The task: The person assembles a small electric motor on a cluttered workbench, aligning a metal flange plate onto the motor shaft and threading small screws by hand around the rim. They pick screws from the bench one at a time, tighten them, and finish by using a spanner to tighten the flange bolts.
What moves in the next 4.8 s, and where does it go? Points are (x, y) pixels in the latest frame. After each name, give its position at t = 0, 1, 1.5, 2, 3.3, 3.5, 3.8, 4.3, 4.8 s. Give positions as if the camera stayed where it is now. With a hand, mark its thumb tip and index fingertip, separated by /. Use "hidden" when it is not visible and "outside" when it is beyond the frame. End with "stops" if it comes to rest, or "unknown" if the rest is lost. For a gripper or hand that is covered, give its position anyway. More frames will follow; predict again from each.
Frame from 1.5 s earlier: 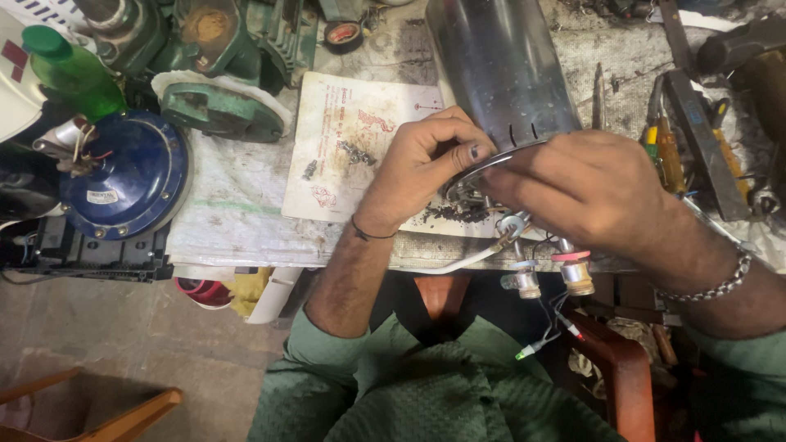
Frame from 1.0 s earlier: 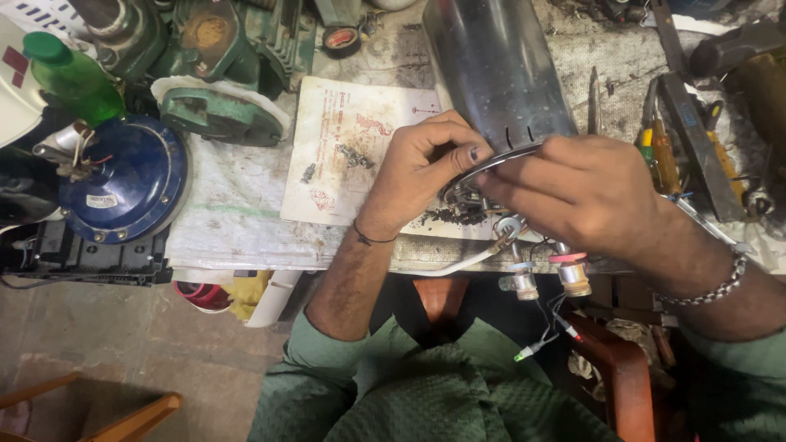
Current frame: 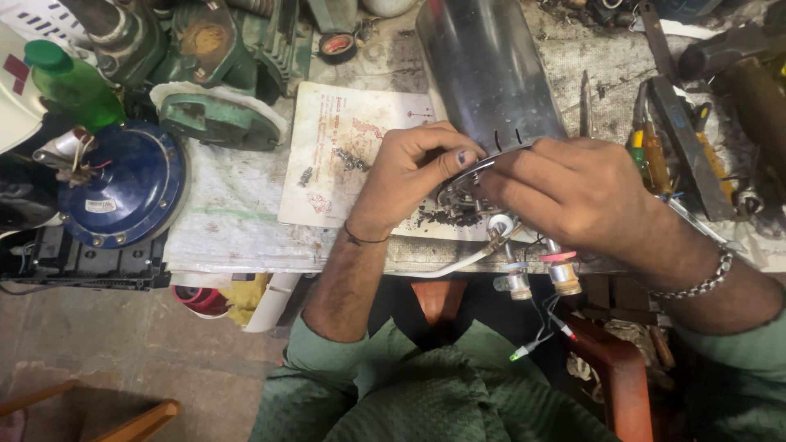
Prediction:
right hand: (489, 185)/(477, 174) (489, 191)/(491, 175) (492, 195)/(478, 185) (482, 199)/(492, 186) (493, 197)/(489, 179) (494, 199)/(478, 182) (490, 197)/(489, 179) (492, 199)/(501, 181) (496, 198)/(495, 183)

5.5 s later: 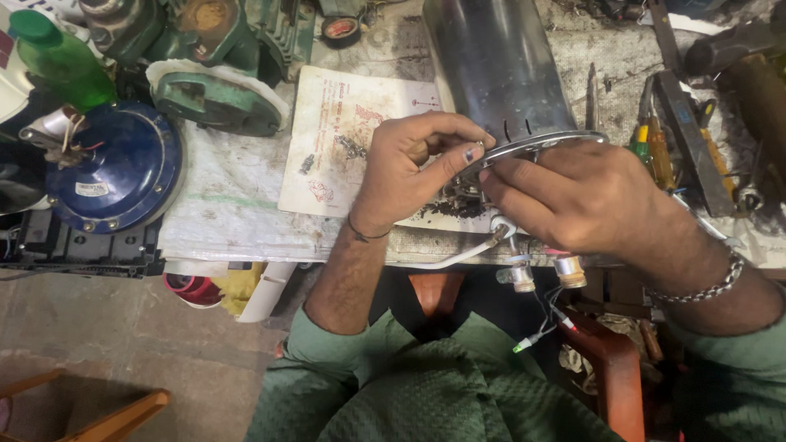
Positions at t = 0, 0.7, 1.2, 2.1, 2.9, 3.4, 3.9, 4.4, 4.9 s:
silver combination spanner: (506, 225) (531, 220) (530, 207) (658, 224) (658, 209) (638, 201) hidden hidden hidden
small steel bolt with nut: (483, 150) (491, 167) (493, 163) (561, 195) (564, 172) (575, 178) (568, 169) stops
left hand: (473, 153)/(480, 135) (480, 155)/(485, 141) (478, 157)/(486, 143) (547, 207)/(561, 160) (550, 189)/(556, 116) (556, 203)/(567, 137) (552, 183)/(553, 125) stops
right hand: (496, 184)/(496, 175) (498, 196)/(509, 187) (489, 188)/(505, 167) (581, 205)/(600, 192) (586, 163)/(586, 158) (586, 159)/(591, 179) (589, 173)/(592, 166) (592, 170)/(584, 175) (585, 168)/(583, 182)

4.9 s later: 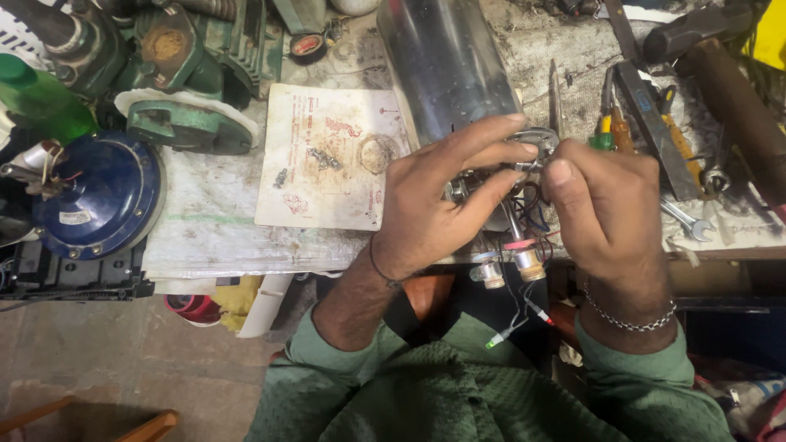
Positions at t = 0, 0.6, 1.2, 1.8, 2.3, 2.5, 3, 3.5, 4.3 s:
silver combination spanner: hidden hidden hidden (635, 130) (645, 130) (642, 131) (646, 135) (647, 139) (665, 125)
small steel bolt with nut: (529, 166) (528, 168) (325, 148) (318, 155) (281, 154) (274, 157) (308, 156) (321, 161) hidden
left hand: (517, 179)/(507, 125) (521, 179)/(515, 128) (330, 152)/(306, 118) (320, 166)/(299, 135) (283, 163)/(255, 131) (277, 166)/(247, 136) (314, 163)/(289, 132) (330, 173)/(319, 149) (355, 166)/(344, 148)
right hand: (550, 162)/(552, 175) (555, 167)/(555, 177) (646, 137)/(626, 167) (657, 135)/(638, 161) (671, 138)/(650, 159) (666, 139)/(647, 158) (670, 136)/(651, 153) (672, 136)/(654, 147) (691, 137)/(672, 141)

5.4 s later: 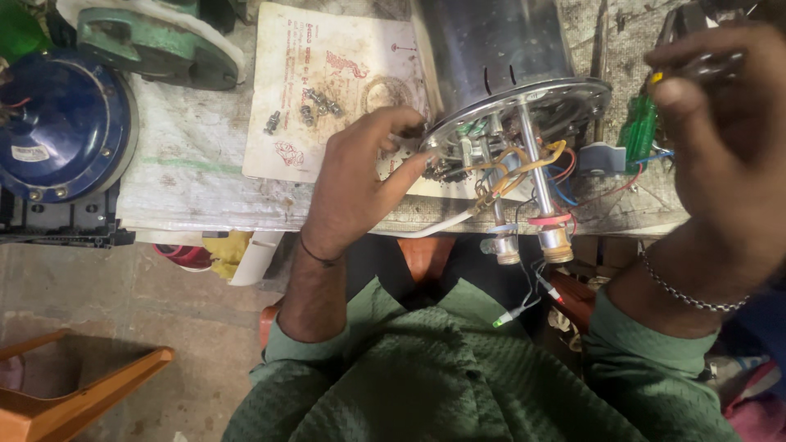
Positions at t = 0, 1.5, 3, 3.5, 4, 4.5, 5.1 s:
silver combination spanner: (712, 65) (634, 104) (633, 98) (610, 123) (601, 115) (629, 72) (595, 169)
left hand: (430, 160)/(417, 118) (438, 147)/(430, 118) (495, 132)/(529, 96) (490, 134)/(530, 97) (473, 129)/(521, 104) (497, 124)/(545, 99) (504, 131)/(540, 87)
right hand: (665, 83)/(674, 72) (604, 124)/(612, 104) (664, 101)/(645, 109) (617, 137)/(628, 131) (622, 126)/(636, 118) (614, 84)/(628, 62) (591, 199)/(593, 174)

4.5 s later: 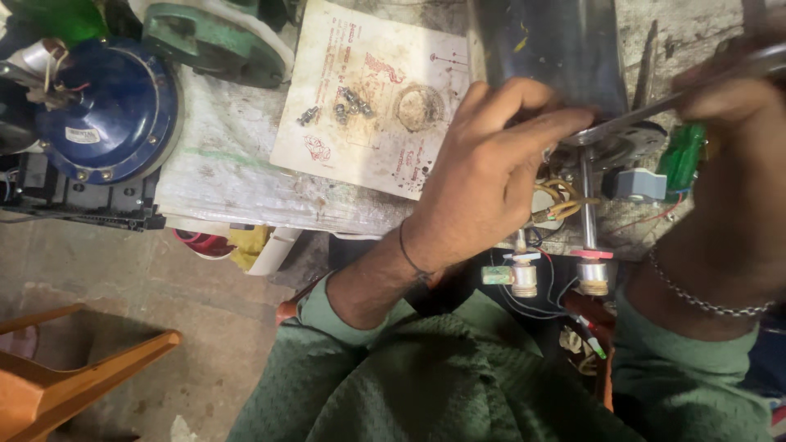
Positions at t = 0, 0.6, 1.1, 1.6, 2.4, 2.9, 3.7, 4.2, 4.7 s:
steel cylinder with flange, pipes and wires: (553, 80) (551, 80) (549, 81) (549, 78) (547, 63) (540, 67) (545, 66) (546, 64) (542, 70)
silver combination spanner: (675, 101) (633, 195) (674, 121) (681, 102) (713, 186) (674, 121) (559, 156) (612, 163) (596, 202)
left hand: (532, 141)/(586, 121) (539, 149)/(583, 109) (538, 153)/(581, 107) (543, 146)/(576, 114) (534, 151)/(581, 108) (534, 148)/(575, 113) (497, 121)/(565, 112) (545, 112)/(575, 109) (548, 113)/(572, 104)
right hand: (658, 112)/(675, 91) (625, 224)/(631, 200) (696, 141)/(694, 124) (732, 106)/(722, 97) (654, 192)/(683, 159) (687, 126)/(710, 105) (487, 245)/(468, 216) (555, 153)/(604, 134) (543, 145)/(564, 135)

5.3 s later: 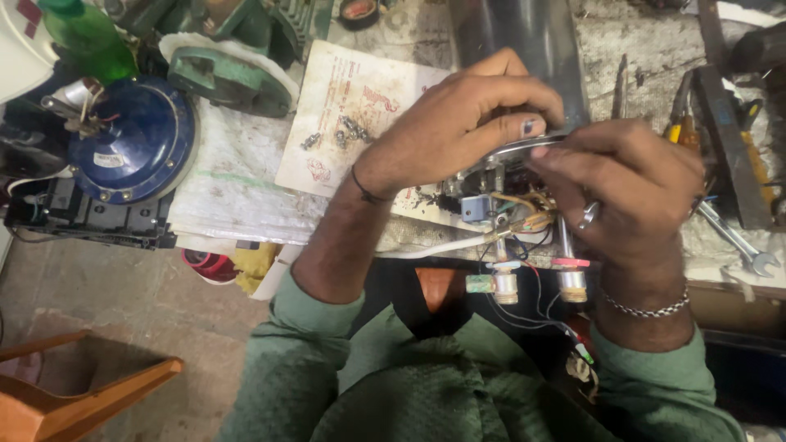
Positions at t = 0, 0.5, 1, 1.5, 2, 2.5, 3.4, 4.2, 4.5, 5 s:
steel cylinder with flange, pipes and wires: (521, 88) (529, 99) (524, 131) (524, 125) (531, 119) (521, 83) (514, 85) stops
silver combination spanner: (589, 215) (605, 197) (650, 167) (633, 178) (613, 192) (590, 196) (577, 201) (572, 201) (574, 205) (559, 206)
small steel bolt with nut: (538, 147) (549, 127) hidden hidden hidden hidden hidden (521, 141) stops
left hand: (539, 130)/(553, 117) (548, 109)/(559, 103) (553, 125)/(562, 130) (538, 122)/(542, 123) (574, 96)/(562, 89) (514, 143)/(534, 116) (484, 161)/(524, 118) (478, 163)/(521, 120) stops
right hand: (524, 157)/(543, 153) (549, 152)/(564, 135) (576, 134)/(571, 118) (586, 142)/(590, 128) (558, 152)/(561, 141) (524, 144)/(549, 138) (495, 164)/(531, 136) (502, 151)/(533, 138) (499, 155)/(533, 135) (505, 158)/(526, 144)

